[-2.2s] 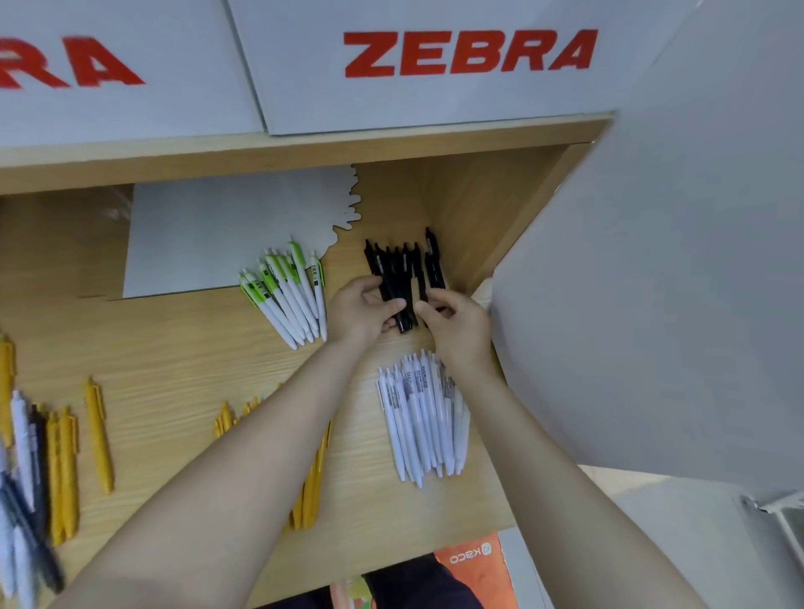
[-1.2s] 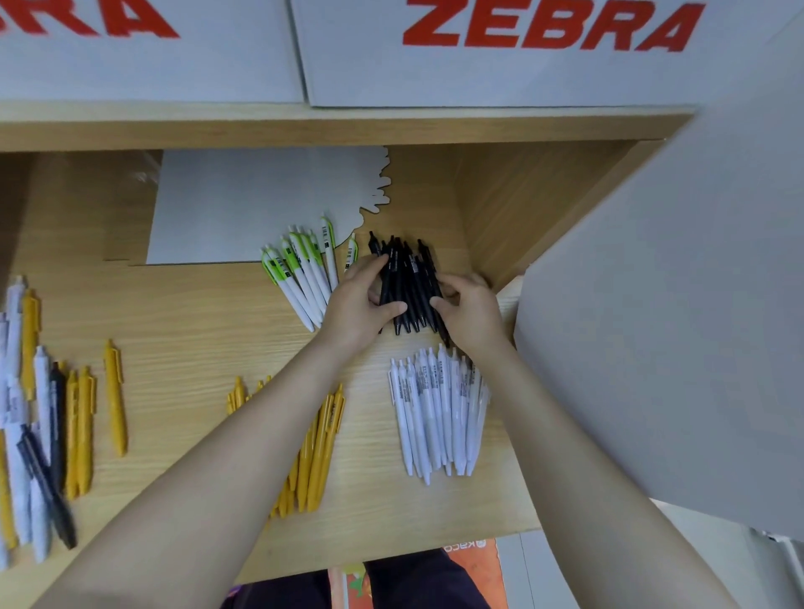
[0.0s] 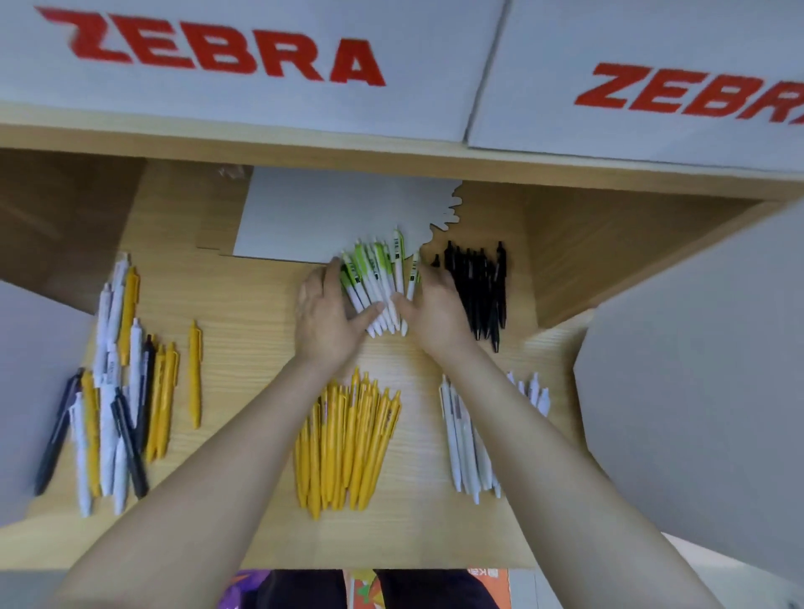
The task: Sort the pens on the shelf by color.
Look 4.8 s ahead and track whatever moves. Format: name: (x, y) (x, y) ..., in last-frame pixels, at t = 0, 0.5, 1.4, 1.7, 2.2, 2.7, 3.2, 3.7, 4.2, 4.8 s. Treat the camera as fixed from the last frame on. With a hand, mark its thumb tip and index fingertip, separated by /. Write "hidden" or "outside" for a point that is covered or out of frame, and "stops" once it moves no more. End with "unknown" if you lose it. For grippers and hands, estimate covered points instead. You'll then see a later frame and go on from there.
bunch of green-and-white pens: (374, 284) (322, 292) (308, 299) stops
green-and-white pen: (411, 289) (387, 287) (362, 285) stops
yellow pen: (196, 374) (196, 374) (196, 374) (171, 364) (132, 376) (120, 393) (187, 396) (170, 392) (250, 420) (355, 442)
yellow pen: (167, 399) (167, 399) (167, 399) (155, 384) (158, 374) (160, 364) (163, 353) (147, 346) (265, 381) (341, 443)
yellow pen: (156, 402) (156, 402) (156, 402) (148, 397) (151, 403) (154, 410) (158, 416) (136, 397) (168, 440) (266, 434)
black pen: (146, 392) (146, 392) (146, 392) (146, 392) (111, 404) (94, 417) (160, 375) (140, 373) (195, 406) (280, 427)
black pen: (129, 442) (129, 442) (129, 442) (129, 442) (119, 443) (129, 436) (183, 426) stops
black pen: (58, 431) (58, 431) (58, 431) (58, 431) (70, 394) (71, 390) (81, 401) stops
left hand: (380, 302)/(334, 259) (327, 303)/(307, 270) (154, 422)/(106, 395) (159, 446)/(80, 408) (134, 447)/(71, 413) (117, 444)/(73, 409) (136, 431)/(100, 393) (165, 441)/(176, 400) (190, 431)/(203, 446) (273, 433)/(287, 449)
right hand: (394, 290)/(413, 266) (334, 300)/(332, 280) (191, 369)/(223, 355) (119, 393)/(178, 357) (103, 412)/(134, 419) (92, 416)/(102, 424) (150, 387)/(152, 401) (121, 391)/(123, 420) (233, 392)/(237, 416) (341, 418)/(364, 449)

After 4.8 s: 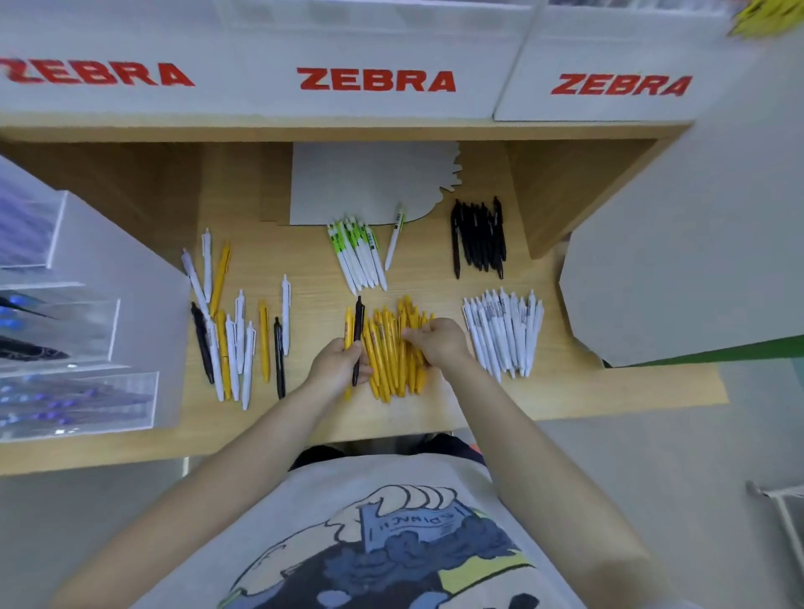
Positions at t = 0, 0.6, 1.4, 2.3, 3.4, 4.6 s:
yellow pen: (348, 345) (375, 353) (402, 344) hidden hidden hidden
black pen: (358, 339) (387, 340) (494, 328) (499, 245) hidden hidden
white pen: (285, 314) (285, 314) (285, 314) (285, 314) (285, 314) (255, 316)
white pen: (247, 364) (247, 364) (247, 364) (247, 364) (247, 364) (248, 342)
left hand: (355, 342)/(363, 356) (392, 349)/(394, 353) (413, 329)/(395, 303) (456, 261)/(439, 224) (258, 362)/(211, 344) (250, 366)/(235, 361)
right hand: (401, 328)/(423, 343) (402, 328)/(399, 336) (494, 313)/(494, 333) (495, 244)/(497, 234) (284, 320)/(295, 309) (248, 348)/(253, 352)

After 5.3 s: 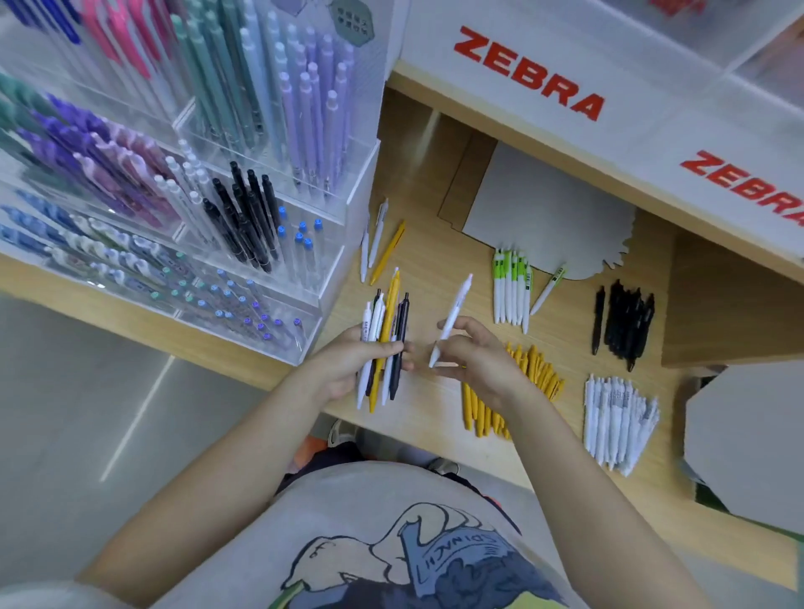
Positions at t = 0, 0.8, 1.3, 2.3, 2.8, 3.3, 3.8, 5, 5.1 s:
black pen: (398, 345) (571, 408) (626, 428) (665, 386) (668, 349) (671, 342) hidden hidden hidden
black pen: (374, 345) (540, 402) (592, 422) (583, 402) (584, 397) (578, 405) (590, 410) (609, 449) (617, 451)
white pen: (451, 320) (646, 448) (670, 438) hidden hidden hidden hidden hidden hidden
white pen: (388, 352) (552, 418) (608, 435) (606, 399) (605, 393) (599, 399) (614, 409) (653, 442) (661, 443)
yellow pen: (388, 314) (558, 376) (613, 392) (600, 357) (596, 350) (588, 356) (602, 370) (634, 415) (643, 420)
yellow pen: (378, 374) (540, 431) (599, 452) (601, 427) (602, 417) (596, 425) (604, 434) (620, 461) (627, 465)
white pen: (372, 342) (540, 403) (602, 422) (599, 393) (597, 386) (591, 392) (603, 398) (623, 435) (630, 438)
white pen: (364, 352) (536, 390) (593, 413) (590, 377) (588, 374) (582, 380) (591, 397) (611, 431) (619, 435)
left hand: (402, 347)/(406, 335) (572, 416)/(572, 410) (632, 432)/(621, 421) (627, 384)/(621, 381) (622, 376)/(618, 375) (615, 382)/(613, 380) (629, 403)/(624, 394) (649, 451)/(634, 442) (654, 453)/(646, 451)
right hand: (437, 343)/(435, 330) (635, 462)/(638, 449) (660, 446)/(655, 441) (661, 392)/(651, 383) (660, 378)/(656, 356) (669, 358)/(655, 364) (674, 374)/(660, 381) (665, 428)/(655, 442) (667, 430)/(658, 446)

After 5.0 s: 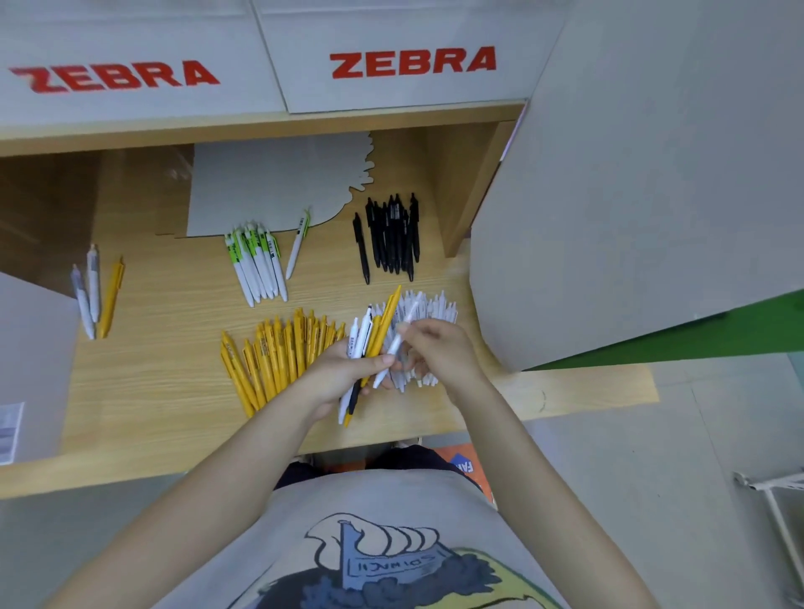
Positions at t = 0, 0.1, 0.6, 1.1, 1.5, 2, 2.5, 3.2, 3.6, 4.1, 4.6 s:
black pen: (361, 374) (362, 374) (344, 353) (326, 361) (224, 389) (195, 384) (144, 365) (157, 357) (179, 338) (214, 314) (197, 320)
white pen: (396, 345) (403, 343) (436, 335) hidden hidden hidden hidden hidden hidden hidden hidden
yellow pen: (384, 326) (389, 327) (369, 311) (360, 323) (273, 337) (243, 300) (242, 315) (265, 299) (294, 344) hidden hidden
yellow pen: (361, 383) (361, 384) (356, 334) (342, 343) (233, 369) (205, 386) (156, 363) (170, 354) (198, 349) (228, 307) (236, 317)
white pen: (358, 355) (359, 356) (337, 355) (320, 358) (216, 393) (188, 391) (135, 374) (150, 364) (175, 353) (217, 330) (201, 339)
white pen: (348, 358) (350, 358) (329, 353) (311, 359) (209, 403) (178, 394) (125, 375) (139, 367) (168, 362) (206, 337) (193, 350)
left hand: (394, 357)/(390, 353) (397, 357)/(395, 358) (373, 339)/(380, 338) (358, 349)/(360, 349) (243, 374)/(258, 365) (211, 363)/(228, 358) (150, 339)/(170, 327) (166, 336)/(188, 321) (199, 326)/(207, 315) (231, 300)/(245, 292) (225, 307)/(232, 312)
right hand: (399, 326)/(401, 344) (402, 327)/(402, 347) (426, 328)/(439, 327) (359, 327)/(358, 333) (300, 337)/(291, 342) (272, 321)/(262, 321) (248, 291)/(252, 300) (271, 315)/(277, 303) (292, 358)/(300, 351) (246, 344)/(255, 344) (249, 329)/(260, 325)

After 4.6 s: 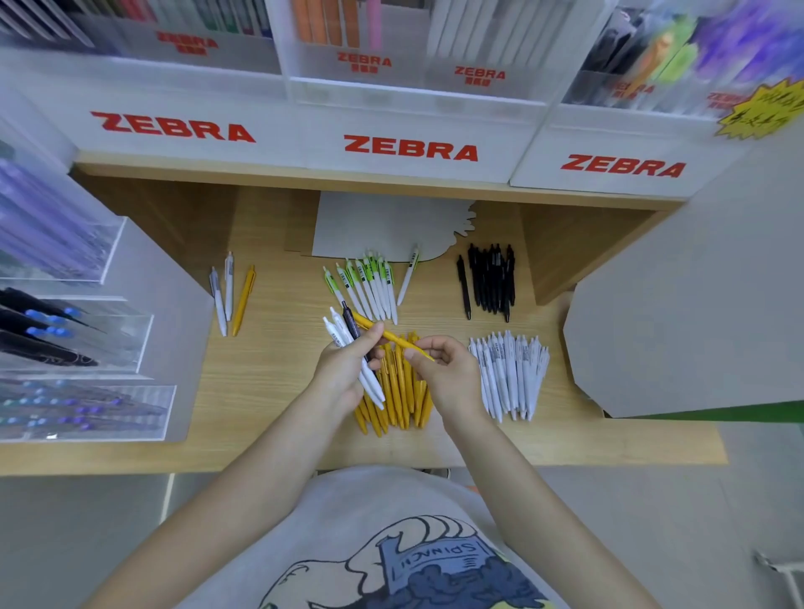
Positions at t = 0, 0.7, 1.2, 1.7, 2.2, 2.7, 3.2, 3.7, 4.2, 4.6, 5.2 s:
black pen: (356, 334) (368, 345) (374, 343) (378, 347) (391, 353) (392, 368) (372, 370) (393, 391) (499, 340) (520, 293) (524, 288)
yellow pen: (392, 337) (394, 346) (395, 339) (404, 348) (411, 350) (416, 380) (427, 376) hidden hidden hidden hidden
white pen: (357, 352) (366, 364) (371, 361) (375, 367) (387, 371) (383, 382) (364, 385) (382, 386) (454, 367) (454, 334) (506, 351)
white pen: (349, 360) (359, 370) (363, 369) (366, 372) (378, 376) (375, 382) (355, 389) (372, 391) (441, 371) (444, 344) (479, 362)
left hand: (383, 327)/(384, 331) (393, 337)/(394, 336) (402, 337)/(401, 338) (408, 343)/(404, 346) (421, 351)/(410, 351) (418, 371)/(412, 372) (386, 374)/(393, 366) (412, 383)/(412, 384) (480, 352)/(482, 359) (466, 334)/(470, 329) (505, 356)/(505, 351)
right hand: (407, 349)/(414, 346) (407, 365)/(416, 368) (417, 360)/(415, 373) (425, 361)/(419, 379) (428, 371)/(431, 376) (423, 394)/(420, 403) (423, 389)/(428, 391) (416, 366)/(411, 373) (495, 341)/(486, 353) (528, 310)/(516, 300) (511, 339)/(503, 349)

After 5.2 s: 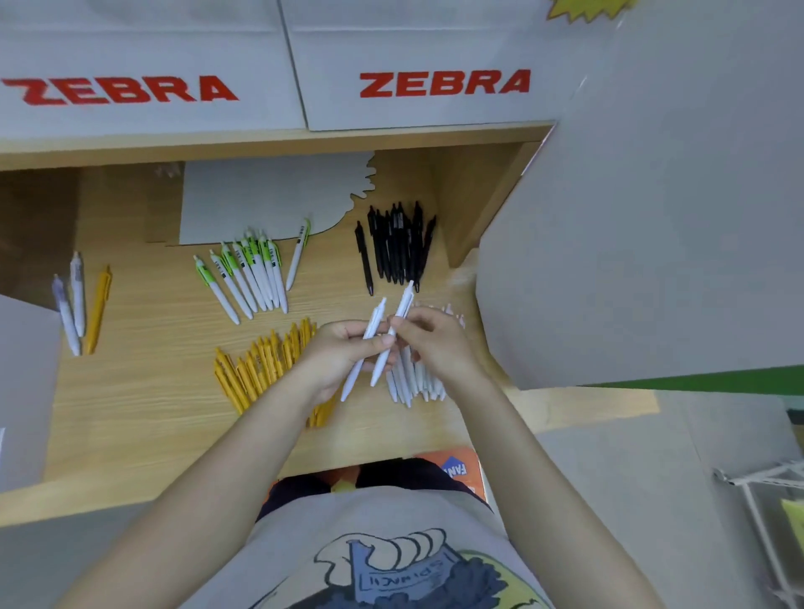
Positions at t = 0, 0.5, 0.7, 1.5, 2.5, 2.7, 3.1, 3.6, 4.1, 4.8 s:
white pen: (392, 333) (445, 350) (443, 352) hidden hidden hidden hidden hidden hidden hidden
white pen: (363, 349) (392, 346) (394, 352) hidden hidden hidden hidden hidden hidden hidden
yellow pen: (97, 309) (97, 309) (97, 309) (97, 309) (99, 286) (134, 330) (149, 368) (303, 382) (303, 391) hidden
white pen: (78, 294) (78, 294) (78, 294) (78, 294) (99, 275) (123, 281) (128, 323) (219, 369) (242, 367) (456, 354)
white pen: (65, 314) (65, 314) (65, 314) (65, 314) (97, 287) (113, 301) (127, 362) (198, 399) (222, 398) (384, 334)
left hand: (391, 340)/(395, 331) (397, 336)/(393, 334) (397, 334)/(386, 333) (345, 334)/(336, 312) (119, 308)/(103, 289) (128, 315)/(114, 297) (138, 353)/(144, 341) (214, 399)/(218, 397) (235, 397)/(244, 391) (395, 335)/(382, 341)
right hand: (395, 319)/(391, 331) (442, 340)/(448, 343) (442, 349)/(450, 343) (412, 338)/(418, 329) (102, 285)/(104, 281) (140, 298)/(130, 294) (137, 338)/(143, 346) (306, 349)/(313, 353) (284, 340)/(286, 352) (448, 353)/(458, 356)

